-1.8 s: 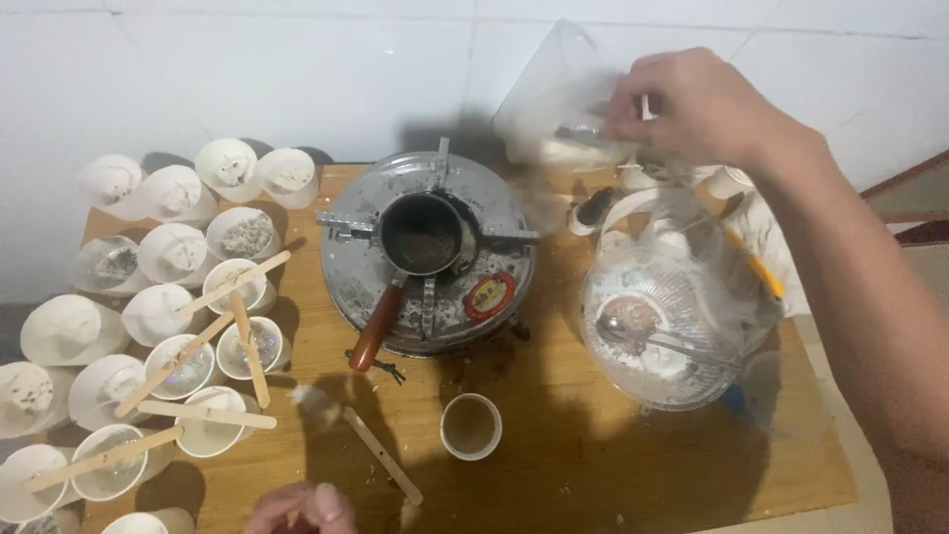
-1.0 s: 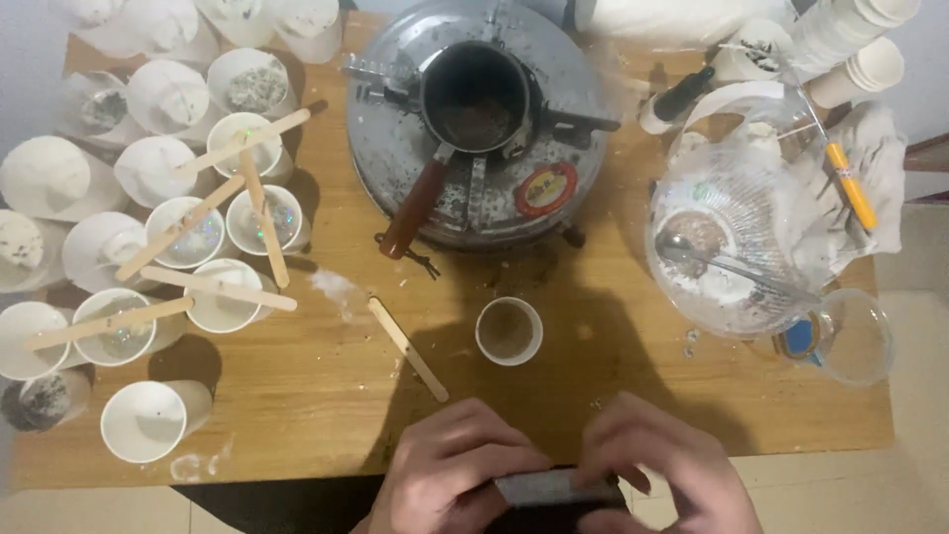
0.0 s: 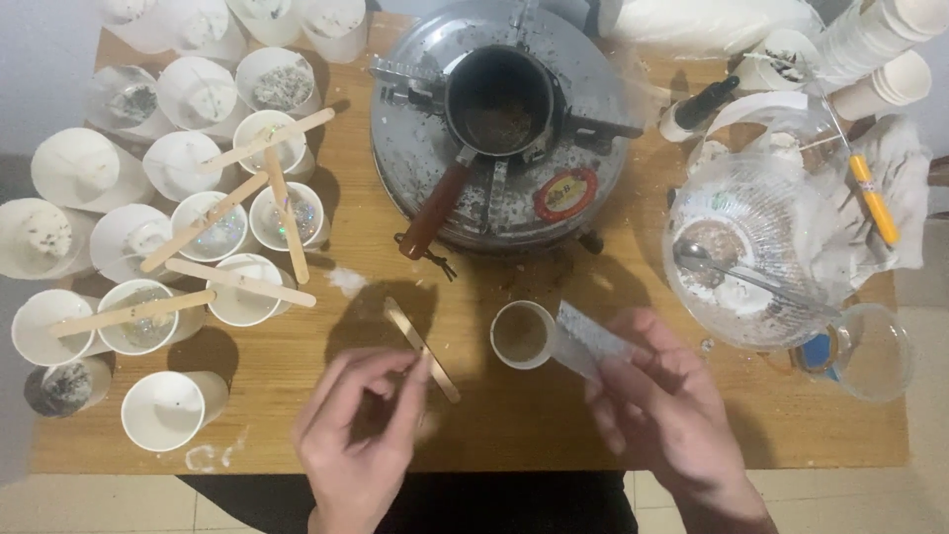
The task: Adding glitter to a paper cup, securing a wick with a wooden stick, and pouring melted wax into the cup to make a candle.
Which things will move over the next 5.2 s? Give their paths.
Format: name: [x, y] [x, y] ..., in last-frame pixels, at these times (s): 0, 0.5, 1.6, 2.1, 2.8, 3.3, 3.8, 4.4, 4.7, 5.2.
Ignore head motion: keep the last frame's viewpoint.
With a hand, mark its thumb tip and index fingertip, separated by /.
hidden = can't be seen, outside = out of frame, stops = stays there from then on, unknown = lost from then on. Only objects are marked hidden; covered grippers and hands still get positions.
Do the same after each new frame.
small clear glitter packet: [593, 341] [569, 324] [578, 332] [581, 339] [559, 338] stops
left hand: [425, 366]/[417, 363] [393, 362]/[389, 355] [375, 363]/[375, 353] stops
right hand: [603, 366]/[605, 340] [582, 347]/[597, 317] [596, 354]/[609, 321] [598, 362]/[627, 323] [596, 357]/[583, 343] [589, 353]/[597, 330] [593, 351]/[588, 338] [592, 352]/[594, 337] [587, 351]/[586, 337] [592, 355]/[603, 331]

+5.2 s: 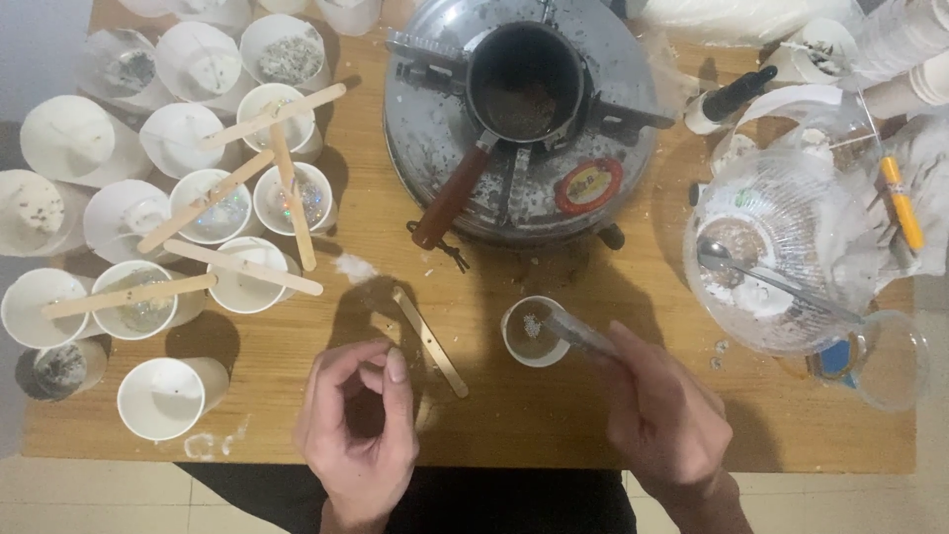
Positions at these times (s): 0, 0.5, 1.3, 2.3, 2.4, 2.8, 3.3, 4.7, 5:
small clear glitter packet: [578, 334] [570, 336] [565, 334] [564, 332] [564, 332] [575, 338] [568, 335] [615, 321] [622, 323]
right hand: [610, 358]/[623, 335] [605, 353]/[601, 339] [608, 356]/[599, 344] [617, 358]/[597, 345] [614, 360]/[592, 344] [599, 360]/[623, 341] [610, 357]/[602, 348] [630, 342]/[668, 287] [640, 342]/[626, 300]

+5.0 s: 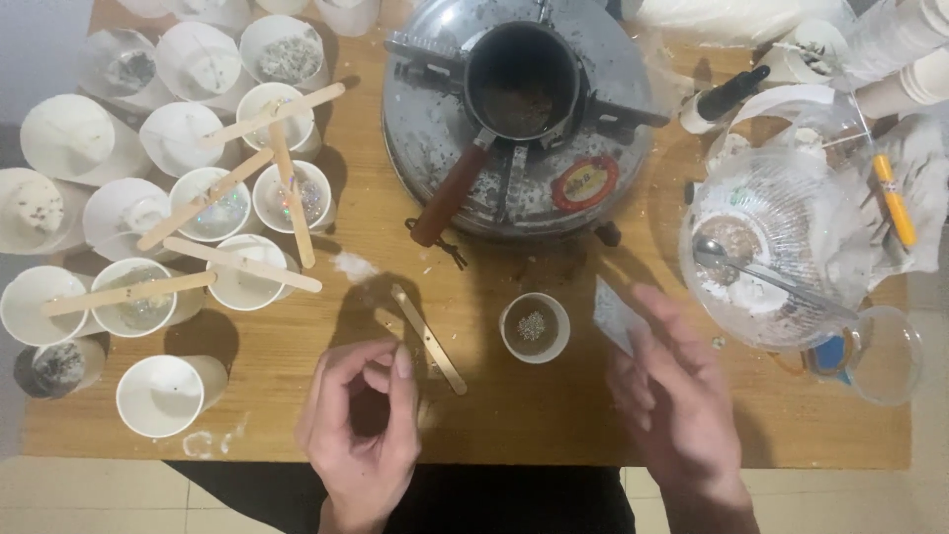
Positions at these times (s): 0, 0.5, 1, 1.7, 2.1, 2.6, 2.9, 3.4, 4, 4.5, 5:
small clear glitter packet: [618, 316] [605, 317] [569, 330] [538, 305] [510, 284] [531, 280] [574, 281] [592, 288] [592, 283] [615, 280] [613, 213]
left hand: [401, 358]/[396, 349] [496, 347]/[486, 313] [542, 324]/[561, 313] [478, 299]/[489, 288] [450, 275]/[457, 263] [469, 271]/[476, 262] [518, 278]/[529, 259] [542, 292]/[562, 265] [544, 279]/[566, 263] [564, 273]/[574, 259] [567, 229]/[556, 172]
right hand: [637, 334]/[623, 293] [628, 337]/[608, 315] [592, 334]/[546, 317] [674, 286]/[563, 297] [720, 313]/[561, 273] [800, 300]/[615, 234] [753, 333]/[728, 219] [817, 360]/[842, 246] [912, 381]/outside [693, 331]/[710, 282] [690, 217]/[682, 213]

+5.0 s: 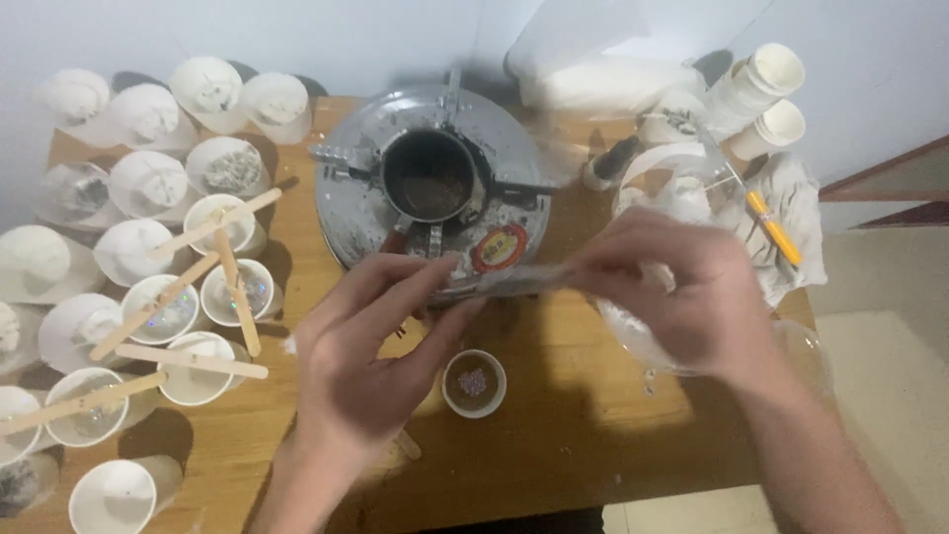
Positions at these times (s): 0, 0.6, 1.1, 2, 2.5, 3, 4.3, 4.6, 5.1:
small clear glitter packet: [522, 279] [619, 78] [594, 115] stops
white candle wick with metal tab: hidden hidden hidden hidden hidden hidden [743, 215] [657, 333] [609, 363]
left hand: [472, 303]/[452, 260] [369, 418]/[360, 412] [326, 403]/[320, 396] unknown
right hand: [580, 277]/[572, 275] [656, 79]/[661, 76] [620, 98]/[623, 100] [686, 53]/[683, 70] [937, 140]/outside [671, 122]/[682, 117] [752, 194]/[747, 187] [690, 299]/[707, 319] [656, 327]/[645, 329]

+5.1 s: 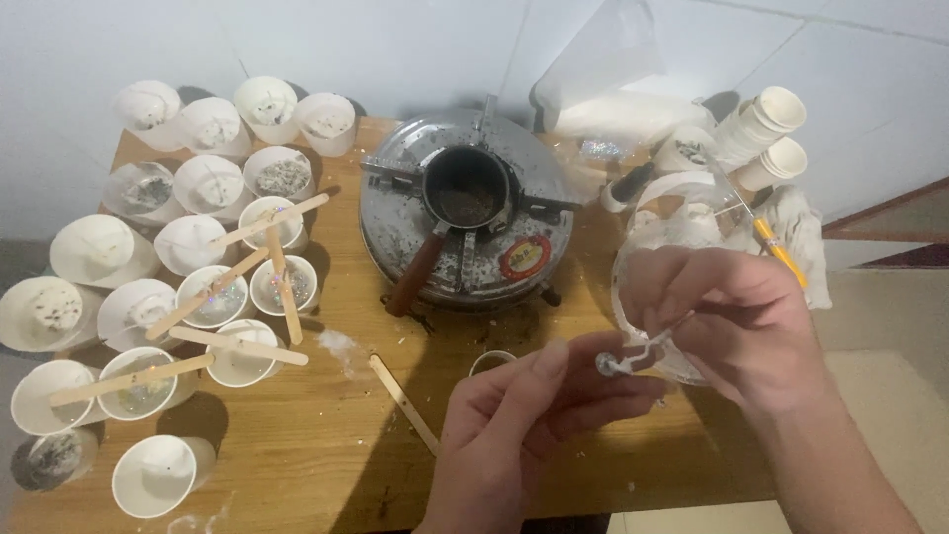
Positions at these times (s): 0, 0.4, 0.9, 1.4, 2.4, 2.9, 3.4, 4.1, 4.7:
white candle wick with metal tab: [632, 357] [626, 353] [626, 368] [628, 363] [540, 361] [505, 375] [502, 373] [520, 358] [589, 215]
left hand: [558, 354]/[622, 344] [594, 369]/[607, 339] [585, 367]/[587, 347] [582, 361]/[580, 339] [459, 364]/[467, 341] [493, 380]/[501, 363] [519, 367]/[510, 358] [522, 355]/[518, 357] [599, 222]/[590, 212]
right hand: [674, 325]/[664, 328] [661, 323]/[658, 330] [671, 365]/[672, 353] [666, 375]/[678, 356] [554, 360]/[559, 357] [515, 372]/[516, 369] [510, 369]/[513, 370] [740, 171]/[735, 171] [772, 146]/[776, 154]

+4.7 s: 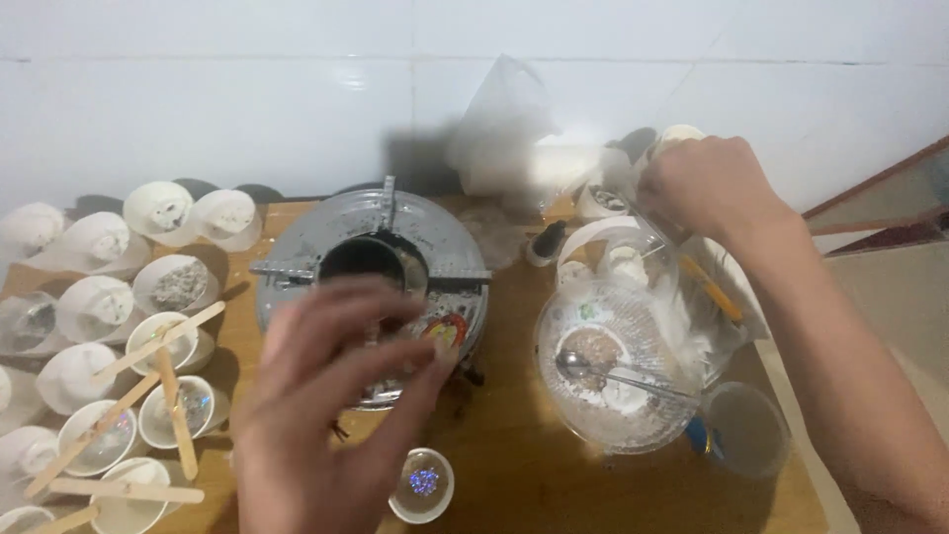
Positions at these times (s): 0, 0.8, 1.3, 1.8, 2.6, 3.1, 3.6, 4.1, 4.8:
white candle wick with metal tab: [442, 347] [623, 144] [638, 149] [657, 154] [682, 196] [657, 226] [661, 150] hidden hidden
white candle wick with metal tab: hidden hidden hidden [716, 171] [706, 234] [680, 232] [696, 241] [688, 249] [713, 327]
left hand: [455, 353]/[442, 344] [622, 147]/[618, 164] [621, 159]/[602, 185] [671, 138]/[664, 141] [681, 208]/[678, 207] [668, 229]/[676, 235] [663, 151]/[666, 146] [657, 160]/[634, 172] [531, 223]/[525, 221]
right hand: [679, 194]/[684, 203] [666, 167]/[663, 173] [681, 168]/[681, 177] [730, 176]/[738, 193] [724, 249]/[727, 253] [690, 233]/[685, 222] [710, 238]/[711, 232] [703, 251]/[701, 243] [726, 342]/[724, 316]

